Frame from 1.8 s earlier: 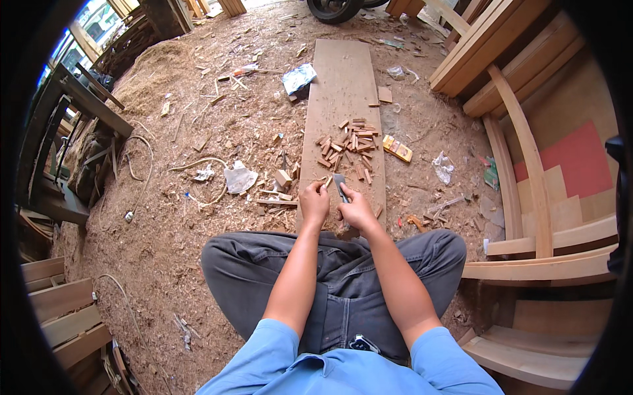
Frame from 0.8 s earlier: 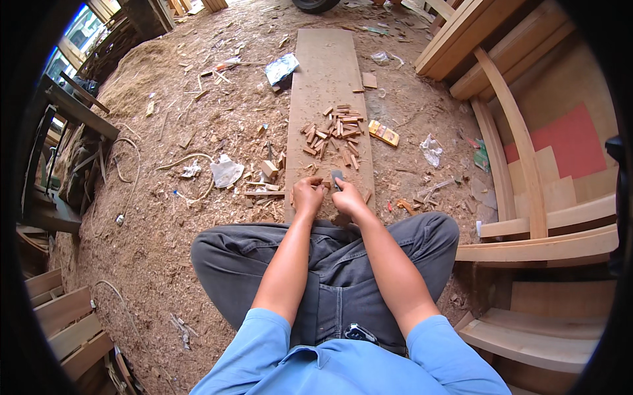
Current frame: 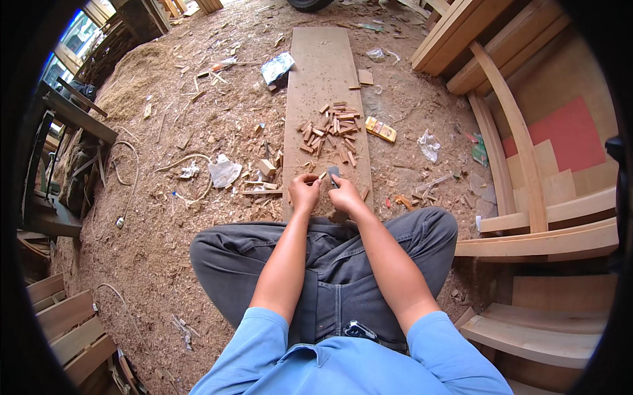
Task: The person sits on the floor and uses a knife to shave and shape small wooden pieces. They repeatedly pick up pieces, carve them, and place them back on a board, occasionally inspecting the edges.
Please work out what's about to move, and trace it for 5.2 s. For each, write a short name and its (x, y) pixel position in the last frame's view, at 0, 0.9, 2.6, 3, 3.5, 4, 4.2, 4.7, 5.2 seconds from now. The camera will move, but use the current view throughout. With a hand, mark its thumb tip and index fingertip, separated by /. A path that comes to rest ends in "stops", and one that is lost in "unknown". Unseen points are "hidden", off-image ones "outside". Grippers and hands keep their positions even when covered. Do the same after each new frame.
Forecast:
chisel with worn wooden handle: (336, 190) (326, 198) (331, 200) stops
right hand: (332, 194)/(333, 177) (322, 203)/(325, 185) (325, 203)/(327, 184) (327, 192)/(335, 180) (331, 203)/(329, 185) stops

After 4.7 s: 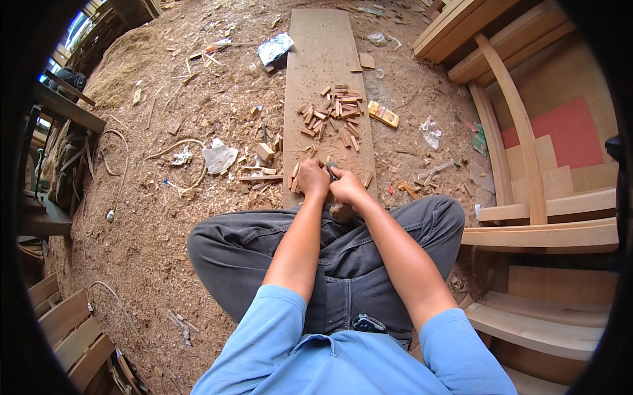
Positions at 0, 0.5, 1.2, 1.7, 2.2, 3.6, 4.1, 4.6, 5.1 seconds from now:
chisel with worn wooden handle: (335, 182) (335, 183) (335, 180) (337, 179) (335, 174) (343, 154) (347, 157) (369, 122) (363, 140)
small wooden peg: (326, 162) hidden hidden hidden hidden (324, 194) stops
left hand: (323, 166)/(320, 166) (324, 166)/(321, 165) (323, 164)/(321, 164) (322, 164)/(320, 164) (323, 163)/(320, 162) (285, 178)/(278, 165) (217, 243)/(195, 228) (235, 313)/(228, 299) (224, 314)/(237, 302)
right hand: (333, 185)/(332, 166) (333, 189)/(332, 169) (335, 186)/(332, 165) (330, 183)/(329, 167) (335, 182)/(330, 163) (336, 152)/(349, 134) (341, 160)/(354, 140) (361, 118)/(361, 118) (359, 145)/(364, 140)

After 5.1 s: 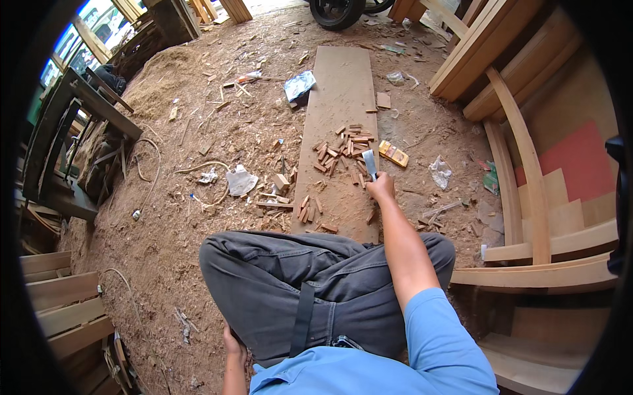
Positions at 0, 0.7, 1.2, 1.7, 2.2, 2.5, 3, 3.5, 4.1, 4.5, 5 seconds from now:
chisel with worn wooden handle: (374, 178) (371, 176) (369, 175) (368, 175) (369, 175) (368, 176) (362, 178) (359, 180) (358, 182) (354, 193) (351, 183)
left hand: (224, 318)/(238, 311) (331, 226)/(334, 219) (320, 209)/(320, 207) (326, 214)/(327, 211) (307, 207)/(299, 203) (318, 206)/(319, 198) (315, 208)/(315, 203) (320, 206)/(317, 199) (320, 202)/(315, 195) (312, 195)/(305, 190) (307, 194)/(304, 189)
right hand: (369, 183)/(374, 178) (364, 179)/(373, 181) (365, 180)/(369, 180) (365, 182)/(368, 181) (367, 182)/(368, 181) (366, 183)/(368, 180) (359, 182)/(366, 174) (360, 185)/(355, 172) (362, 186)/(352, 176) (359, 196)/(348, 191) (355, 189)/(347, 178)

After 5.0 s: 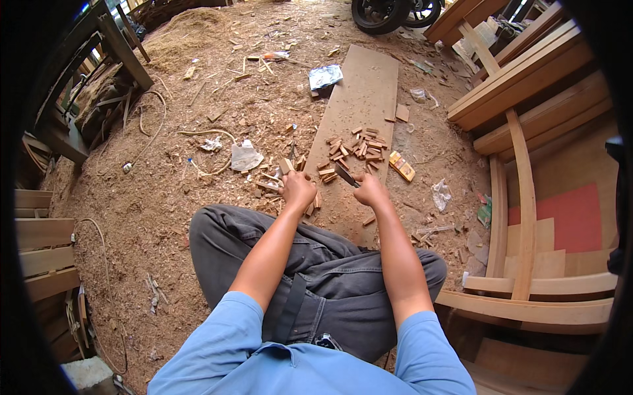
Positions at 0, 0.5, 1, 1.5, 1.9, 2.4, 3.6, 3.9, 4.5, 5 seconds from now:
chisel with worn wooden handle: (357, 185) (349, 198) (362, 185) (350, 184) (351, 189) (362, 185) (364, 190) (370, 186) (380, 180) (373, 190)
small wooden peg: hidden hidden hidden hidden hidden hidden (334, 155) (337, 153) (339, 167) (340, 178)
left hand: (311, 185)/(308, 179) (314, 192)/(319, 184) (317, 197)/(322, 191) (321, 200)/(322, 195) (321, 201)/(321, 194) (326, 202)/(337, 187) (332, 156)/(336, 151) (333, 157)/(341, 149) (340, 172)/(339, 163) (337, 182)/(334, 178)
right hand: (360, 191)/(353, 179) (357, 203)/(343, 192) (364, 191)/(358, 178) (350, 188)/(344, 172) (355, 193)/(346, 184) (368, 189)/(361, 178) (355, 193)/(369, 178) (366, 186)/(374, 172) (375, 194)/(372, 173) (364, 189)/(374, 176)

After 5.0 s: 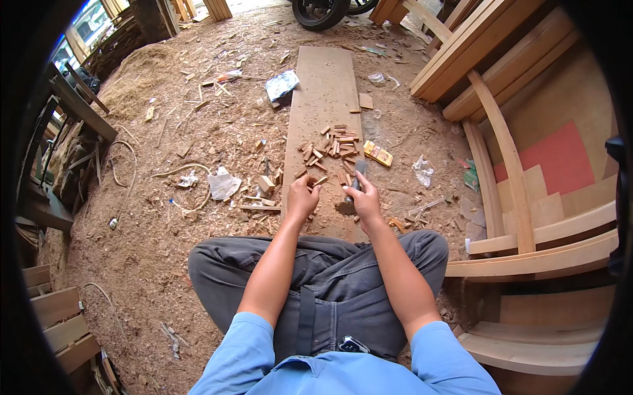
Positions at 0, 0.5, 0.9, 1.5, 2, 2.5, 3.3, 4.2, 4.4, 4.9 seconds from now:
small wooden peg: (320, 182) (319, 181) (321, 176) (332, 176) (334, 178) (323, 167) (320, 167) (317, 168) (304, 151) (307, 163)
left hand: (318, 186)/(314, 183) (316, 185)/(312, 182) (318, 177)/(315, 176) (328, 180)/(320, 158) (336, 177)/(326, 161) (329, 171)/(328, 173) (320, 165)/(317, 166) (313, 164)/(309, 160) (310, 161)/(304, 145) (309, 162)/(302, 165)
right hand: (345, 187)/(353, 172) (358, 174)/(346, 174) (357, 178)/(352, 169) (348, 179)/(354, 176) (343, 181)/(350, 177) (344, 183)/(346, 178) (339, 191)/(342, 179) stops

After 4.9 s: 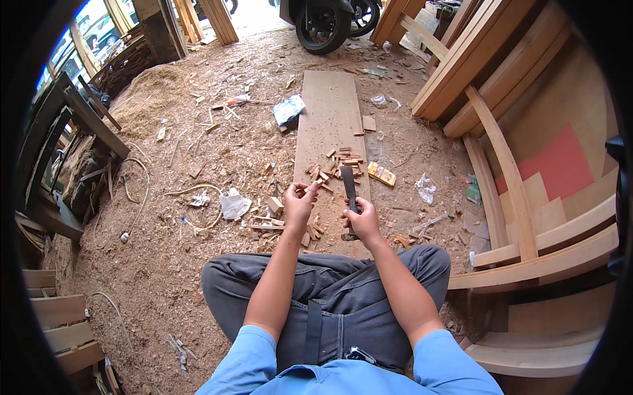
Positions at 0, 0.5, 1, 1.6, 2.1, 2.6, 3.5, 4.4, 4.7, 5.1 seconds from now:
chisel with worn wooden handle: (352, 202) (354, 209) (348, 219) (357, 185) (345, 191) (347, 197) (342, 198) (341, 202) (344, 202) (348, 201)
small wooden peg: (315, 185) (326, 201) (322, 217) (323, 219) (327, 220) (328, 221) (329, 222) (321, 184) (320, 183) (322, 194)
left hand: (316, 183)/(310, 187) (321, 202)/(319, 204) (321, 212)/(313, 218) (323, 218)/(314, 216) (325, 221)/(320, 216) (327, 222)/(324, 219) (324, 223)/(326, 220) (320, 189)/(317, 189) (317, 186)/(315, 187) (323, 198)/(320, 192)
right hand: (344, 211)/(345, 202) (349, 216)/(351, 208) (345, 210)/(337, 208) (347, 188)/(355, 182) (331, 184)/(345, 174) (339, 180)/(342, 180) (336, 184)/(330, 186) (337, 181)/(332, 185) (339, 181)/(334, 186) (344, 179)/(339, 184)

